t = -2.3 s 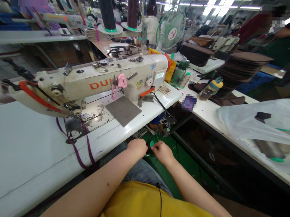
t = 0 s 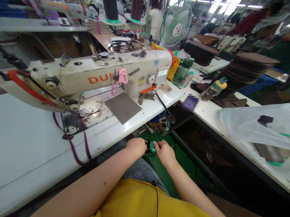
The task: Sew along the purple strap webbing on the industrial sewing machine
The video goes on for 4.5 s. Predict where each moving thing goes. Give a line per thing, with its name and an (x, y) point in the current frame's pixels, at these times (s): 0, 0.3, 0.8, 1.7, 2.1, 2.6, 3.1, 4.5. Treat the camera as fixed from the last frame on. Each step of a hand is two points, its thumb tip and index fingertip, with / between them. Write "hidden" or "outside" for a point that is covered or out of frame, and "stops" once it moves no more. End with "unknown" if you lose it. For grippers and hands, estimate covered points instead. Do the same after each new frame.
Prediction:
right hand: (154, 142)/(154, 149) (153, 149)/(153, 151) (154, 149)/(154, 152) (152, 146)/(153, 149) (153, 144)/(154, 148) (153, 144)/(153, 149) (158, 144)/(157, 146) (153, 147)/(153, 148)

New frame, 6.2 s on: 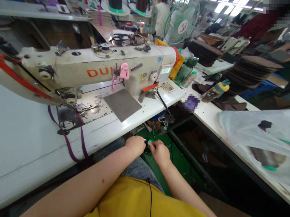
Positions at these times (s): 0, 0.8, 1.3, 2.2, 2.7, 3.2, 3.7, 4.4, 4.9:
right hand: (150, 142)/(151, 146) (152, 146)/(152, 148) (151, 146)/(151, 148) (152, 146)/(151, 147) (158, 138)/(157, 142) (161, 138)/(159, 143) (160, 138)/(159, 144) (159, 138)/(158, 144) (155, 142)/(155, 145)

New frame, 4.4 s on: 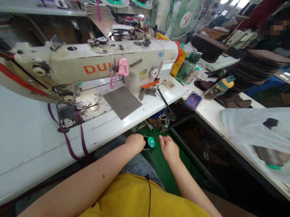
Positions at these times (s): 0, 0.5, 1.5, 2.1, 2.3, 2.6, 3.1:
right hand: (160, 136)/(159, 142) (156, 140)/(155, 143) (152, 145)/(152, 147) (152, 143)/(152, 147) (157, 137)/(157, 142) (156, 146)/(156, 153) (156, 146)/(153, 153)

